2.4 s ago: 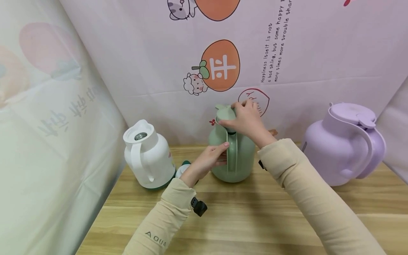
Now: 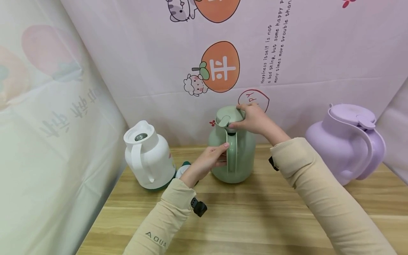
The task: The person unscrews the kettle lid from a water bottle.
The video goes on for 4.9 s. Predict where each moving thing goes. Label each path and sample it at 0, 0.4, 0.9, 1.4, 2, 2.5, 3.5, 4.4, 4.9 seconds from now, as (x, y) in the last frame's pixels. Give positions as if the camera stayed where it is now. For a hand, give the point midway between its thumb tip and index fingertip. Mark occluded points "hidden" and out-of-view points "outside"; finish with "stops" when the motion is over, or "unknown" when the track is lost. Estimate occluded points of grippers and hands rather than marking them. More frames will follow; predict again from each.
green kettle lid with white stopper: (229, 117) (230, 117) (229, 116) (228, 117) (230, 111) (242, 108) (265, 120) (271, 141) (271, 146)
right hand: (237, 116) (239, 115) (233, 111) (231, 113) (236, 104) (246, 97) (276, 107) (283, 136) (281, 138)

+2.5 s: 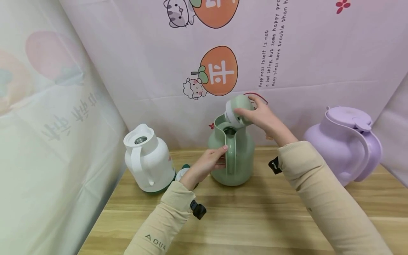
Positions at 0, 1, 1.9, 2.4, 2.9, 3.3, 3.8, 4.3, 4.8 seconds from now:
green kettle lid with white stopper: (240, 111) (263, 122) (269, 143) (270, 148) (269, 154) (268, 157) (268, 160) (267, 162) (265, 164)
left hand: (234, 151) (234, 151) (234, 151) (234, 151) (234, 151) (233, 148) (232, 142) stops
right hand: (244, 100) (273, 110) (281, 138) (279, 140) (276, 146) (274, 150) (276, 155) (276, 160) (275, 163)

